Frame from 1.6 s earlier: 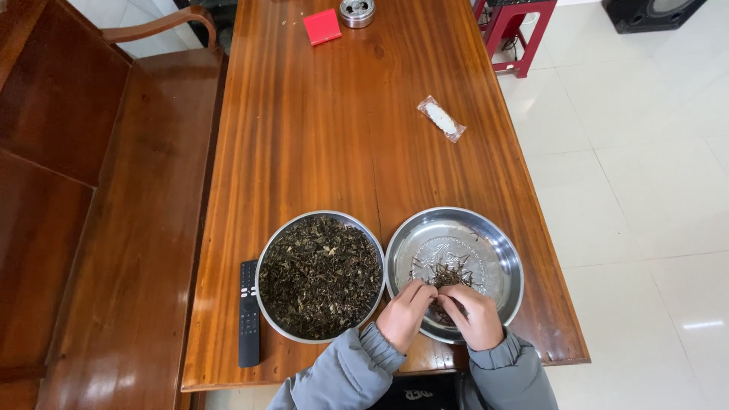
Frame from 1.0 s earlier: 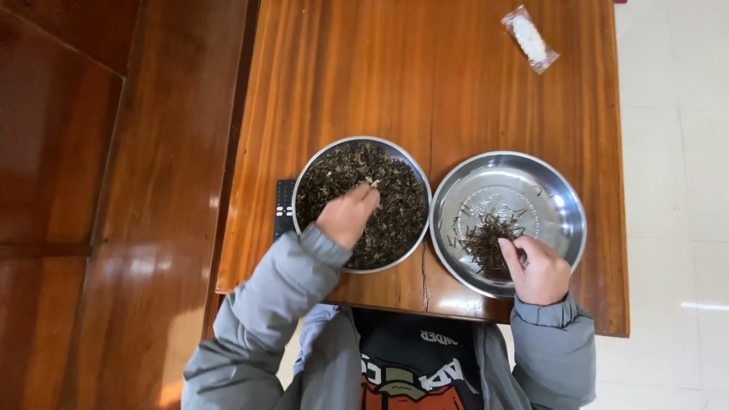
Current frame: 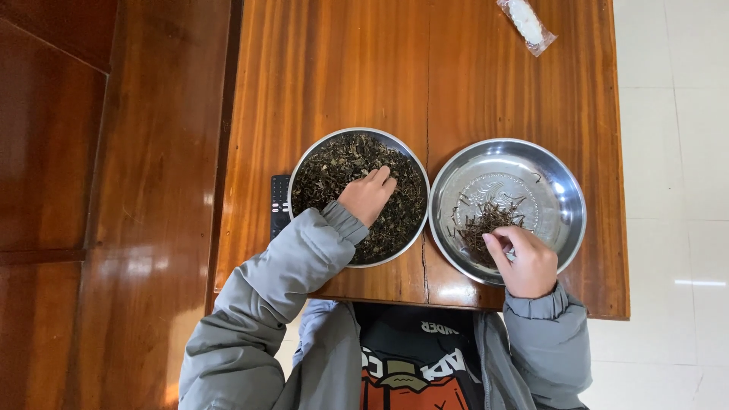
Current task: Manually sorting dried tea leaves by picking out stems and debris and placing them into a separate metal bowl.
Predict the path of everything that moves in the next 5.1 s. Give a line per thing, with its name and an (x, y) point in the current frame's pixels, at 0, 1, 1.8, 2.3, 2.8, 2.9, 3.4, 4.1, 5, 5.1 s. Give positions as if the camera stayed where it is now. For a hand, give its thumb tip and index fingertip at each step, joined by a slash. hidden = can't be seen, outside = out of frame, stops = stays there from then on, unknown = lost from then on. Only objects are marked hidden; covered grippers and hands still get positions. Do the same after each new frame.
left hand: (388, 188)/(388, 186) (380, 196)/(398, 190) (461, 243)/(466, 237) (425, 217)/(424, 204) (384, 186)/(388, 192) (381, 187)/(385, 193) (388, 202)/(386, 196) (425, 238)/(447, 226) (444, 234)/(445, 231) (422, 218)/(414, 213)
right hand: (487, 234)/(494, 237) (489, 234)/(496, 231) (457, 245)/(461, 243) (476, 234)/(480, 228) (489, 231)/(495, 224) (489, 232)/(495, 224) (485, 233)/(490, 227) (463, 241)/(465, 231) (468, 240)/(470, 236) (480, 235)/(483, 230)

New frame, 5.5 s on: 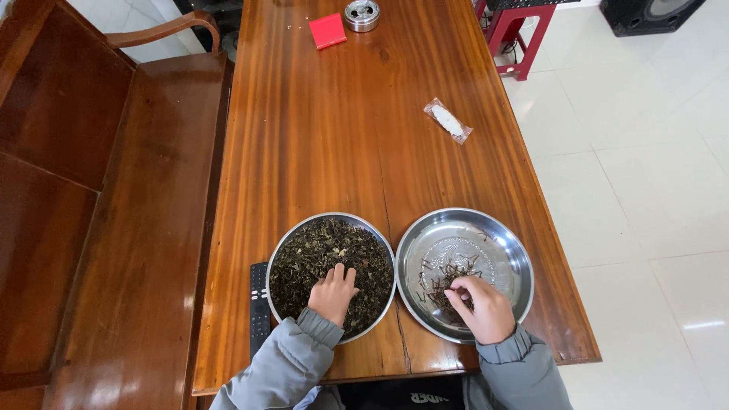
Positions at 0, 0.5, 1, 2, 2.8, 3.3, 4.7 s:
left hand: (360, 290)/(347, 278) (352, 282)/(349, 276) (349, 280)/(344, 272) (346, 273)/(359, 270) (328, 281)/(341, 282) (376, 293)/(389, 288) (349, 305)/(319, 262)
right hand: (448, 292)/(454, 286) (443, 299)/(447, 296) (435, 300)/(438, 297) (437, 300)/(441, 293) (432, 303)/(437, 299) (422, 305)/(425, 297) (449, 288)/(461, 292)

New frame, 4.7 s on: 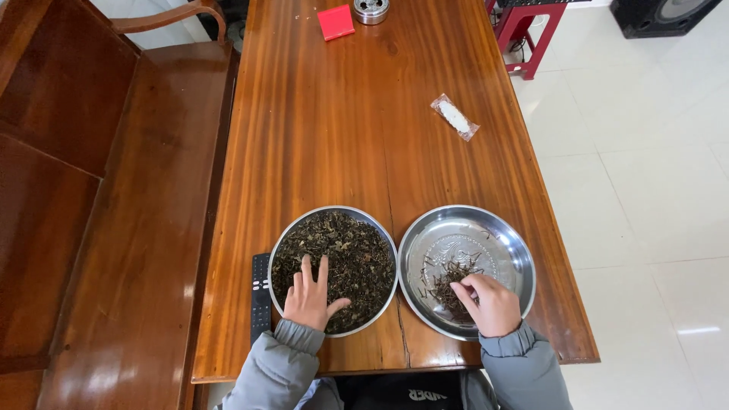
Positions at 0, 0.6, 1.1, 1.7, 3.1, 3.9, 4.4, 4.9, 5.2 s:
left hand: (352, 299)/(323, 256) (344, 293)/(344, 259) (329, 282)/(344, 257) (335, 281)/(340, 261) (336, 271)/(329, 269) (334, 265)/(331, 270) (384, 296)/(393, 288) (419, 297)/(423, 302) (423, 305)/(425, 300)
right hand: (453, 286)/(464, 290) (450, 289)/(458, 287) (448, 290)/(454, 286) (449, 293)/(453, 292) (446, 294)/(450, 292) (438, 296)/(443, 292) (422, 302)/(429, 300) (431, 300)/(432, 300) (429, 303)/(432, 304)

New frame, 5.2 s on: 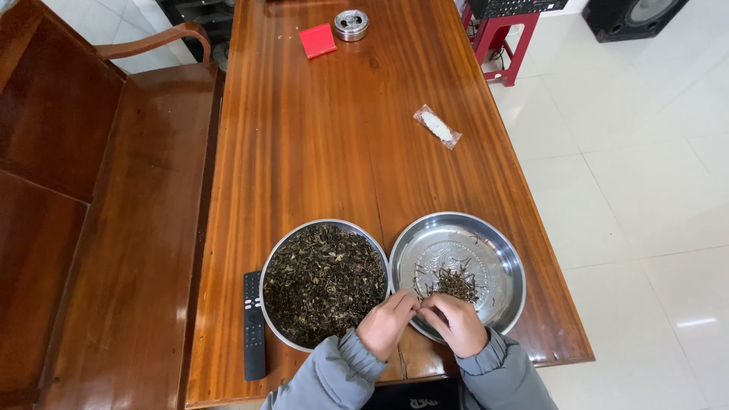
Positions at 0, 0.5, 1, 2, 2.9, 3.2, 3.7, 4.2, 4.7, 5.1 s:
dried tea leaf with stem: hidden hidden hidden hidden (336, 290) (347, 301) (348, 303) stops
left hand: (415, 312)/(417, 308) (377, 297)/(372, 285) (329, 284)/(327, 269) (336, 265)/(333, 260) (341, 294)/(341, 295) (345, 304)/(346, 306) stops
right hand: (420, 310)/(423, 310) (435, 299)/(437, 297) (442, 293)/(444, 288) (435, 299)/(436, 294) (370, 323)/(370, 307) (356, 310)/(351, 298) (354, 306)/(352, 300) (351, 306)/(354, 301) (352, 307)/(354, 300) (350, 313)/(351, 304)

